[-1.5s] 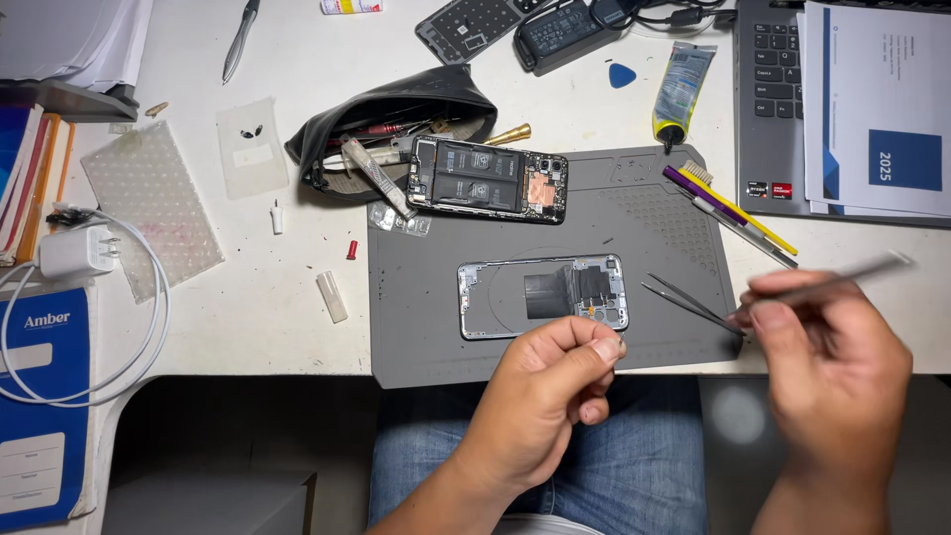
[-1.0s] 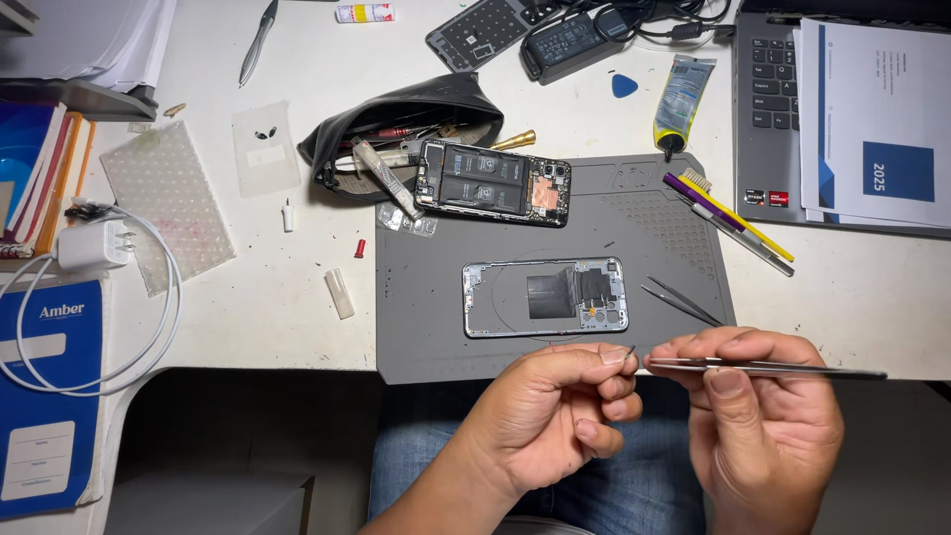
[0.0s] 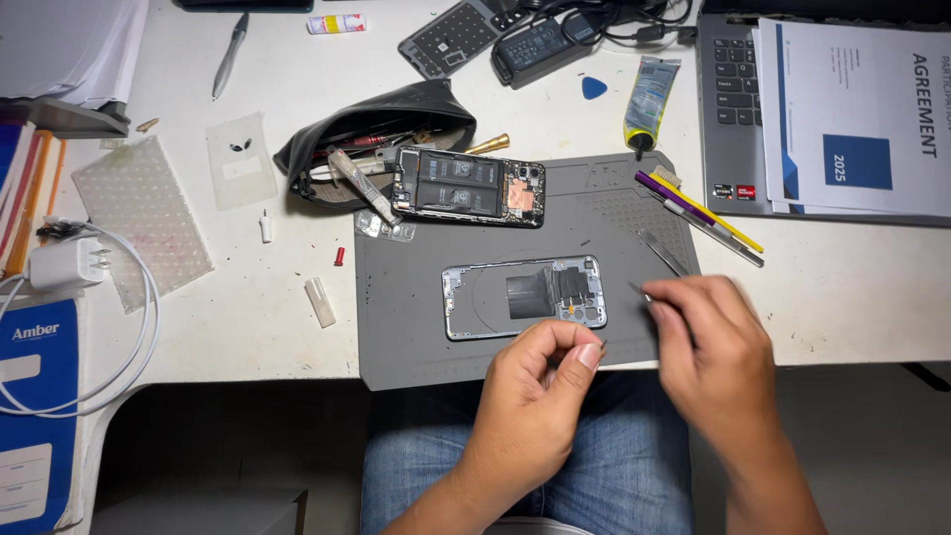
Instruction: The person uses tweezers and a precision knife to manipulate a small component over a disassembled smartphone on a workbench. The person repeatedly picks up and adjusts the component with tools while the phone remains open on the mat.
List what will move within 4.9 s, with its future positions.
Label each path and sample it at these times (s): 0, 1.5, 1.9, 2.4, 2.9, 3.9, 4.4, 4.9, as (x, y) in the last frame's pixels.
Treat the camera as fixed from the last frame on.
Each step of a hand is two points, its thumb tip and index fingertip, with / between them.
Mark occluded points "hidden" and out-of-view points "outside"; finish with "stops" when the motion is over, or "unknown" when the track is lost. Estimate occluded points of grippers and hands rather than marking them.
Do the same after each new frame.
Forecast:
straight metal tweezers: (661, 308) (662, 390) (664, 390) (662, 388) (662, 388) (664, 385) (656, 386) (653, 392)
left hand: (592, 346)/(599, 358) (595, 357)/(604, 376) (596, 358)/(605, 375) (595, 360)/(604, 376) (593, 357)/(602, 372) (596, 357)/(603, 371) (591, 348)/(588, 366) (586, 345)/(595, 361)
right hand: (664, 302)/(650, 291) (627, 375)/(617, 373) (629, 377)/(617, 373) (629, 376)/(618, 371) (629, 376)/(615, 369) (627, 371)/(619, 369) (631, 367)/(617, 352) (625, 372)/(612, 357)

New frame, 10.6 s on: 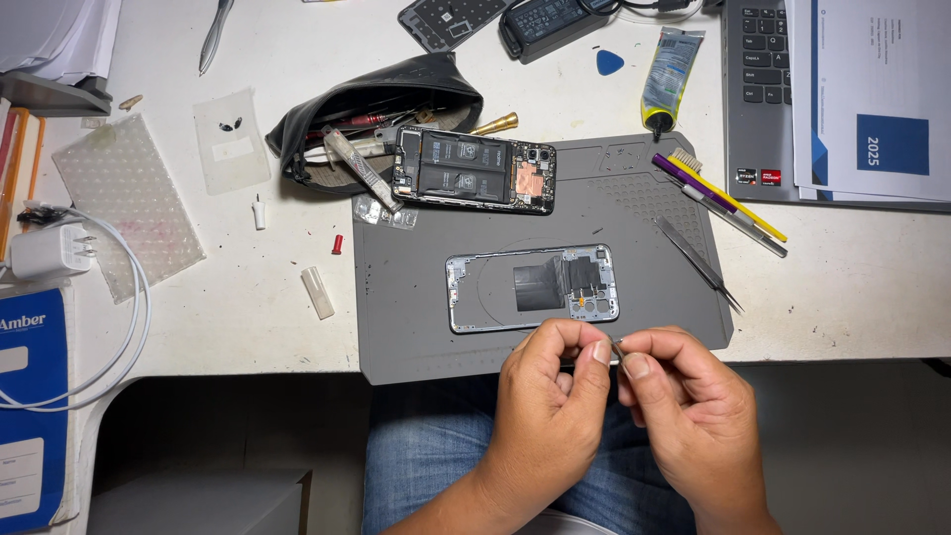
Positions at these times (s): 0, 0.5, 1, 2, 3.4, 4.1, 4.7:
straight metal tweezers: (667, 379) (691, 375) (694, 380) (693, 380) (697, 313) (664, 254) (622, 232)
tiny thin dark phone component: (615, 345) (619, 352) (632, 360) (637, 363) hidden hidden hidden
left hand: (600, 345)/(606, 349) (604, 344)/(609, 365) (618, 350)/(621, 375) (623, 354)/(626, 376) (548, 371)/(570, 368) (517, 365)/(524, 334) (526, 346)/(533, 326)
right hand: (634, 358)/(621, 352) (648, 354)/(633, 340) (648, 359)/(638, 361) (653, 354)/(640, 364) (675, 298)/(666, 302) (644, 245)/(635, 234) (620, 224)/(621, 223)

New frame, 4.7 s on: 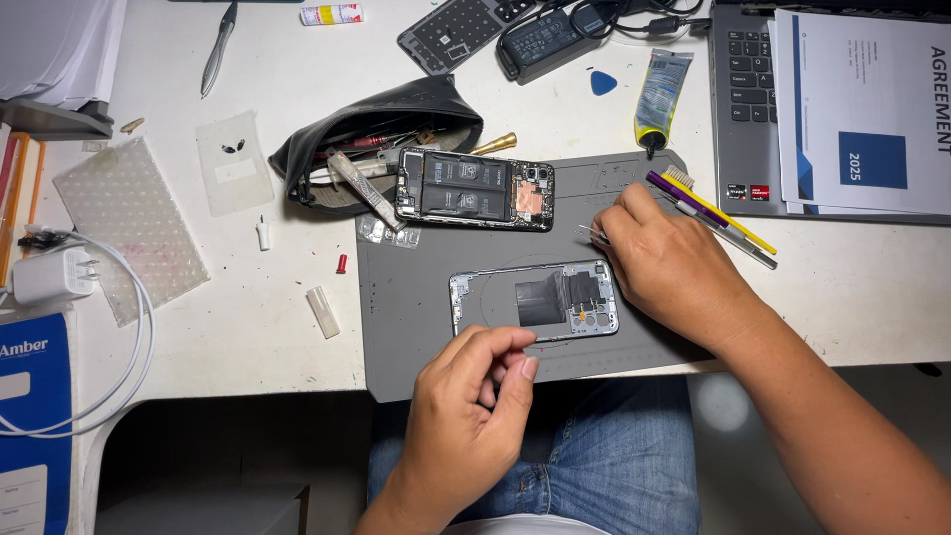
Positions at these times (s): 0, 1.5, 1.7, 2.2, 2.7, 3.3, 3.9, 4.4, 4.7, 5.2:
straight metal tweezers: (617, 247) (675, 351) (679, 382) (695, 381) (694, 381) (694, 385) (679, 374) (719, 306) (695, 300) (683, 303)
tiny thin dark phone component: (593, 244) (604, 338) (614, 351) (633, 359) (628, 358) (630, 363) (621, 357) (608, 342) (611, 342) (617, 348)
left hand: (529, 364)/(536, 344) (596, 340)/(596, 340) (603, 347)/(604, 347) (622, 358)/(623, 365) (615, 358)/(623, 365) (617, 364)/(623, 371) (614, 362)/(618, 369) (599, 343)/(607, 347) (603, 342)/(610, 346) (608, 349)/(613, 356)
right hand: (615, 240)/(615, 238) (623, 342)/(611, 351) (635, 365)/(620, 364) (656, 361)/(645, 383) (651, 358)/(640, 371) (652, 360)/(640, 374) (639, 354)/(630, 370) (718, 300)/(711, 268) (681, 291)/(680, 286) (718, 237)/(722, 235)

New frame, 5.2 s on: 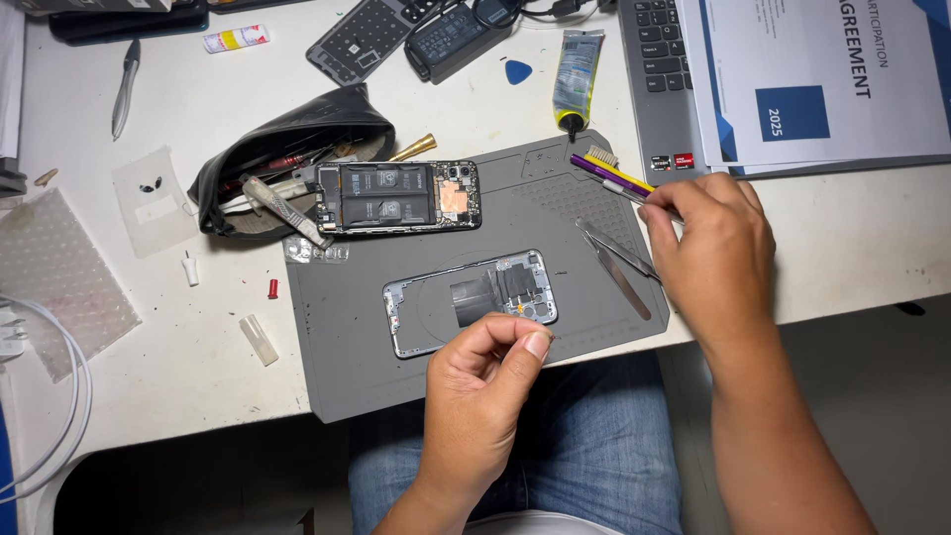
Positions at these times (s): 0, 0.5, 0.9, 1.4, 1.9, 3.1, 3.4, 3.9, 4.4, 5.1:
silver precision knife: (648, 202) (641, 204) (665, 191) (604, 327) (580, 334) (609, 407) (662, 435) (606, 426) stops
tiny thin dark phone component: (551, 334) (549, 333) (541, 327) (553, 329) (572, 344) (550, 331) (547, 330) (548, 333) stops
left hand: (540, 336)/(546, 343) (538, 336)/(545, 339) (531, 331)/(537, 337) (545, 331)/(550, 335) (564, 346)/(566, 350) (546, 343)/(528, 356) (541, 344)/(524, 354) (544, 342)/(534, 356) (546, 347)/(536, 358) (548, 353)/(527, 364)
right hand: (650, 208)/(654, 206) (648, 208)/(661, 201) (684, 209)/(692, 198) (613, 343)/(596, 331) (585, 340)/(579, 346) (617, 408)/(607, 382) (652, 456)/(651, 395) (596, 415)/(606, 365) (587, 412)/(586, 374) (589, 416)/(585, 382)

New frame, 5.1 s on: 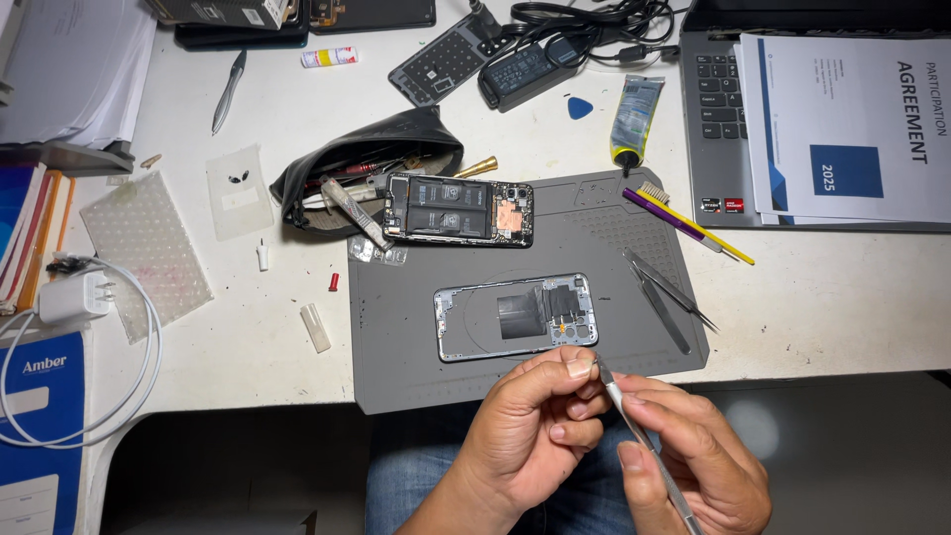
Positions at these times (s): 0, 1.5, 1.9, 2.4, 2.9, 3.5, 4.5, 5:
left hand: (590, 374)/(568, 382) (585, 378)/(570, 385) (587, 376)/(568, 386) (587, 382)/(567, 386) (582, 381)/(565, 390) (584, 384)/(562, 389) (579, 387)/(557, 389) (574, 385)/(555, 389)

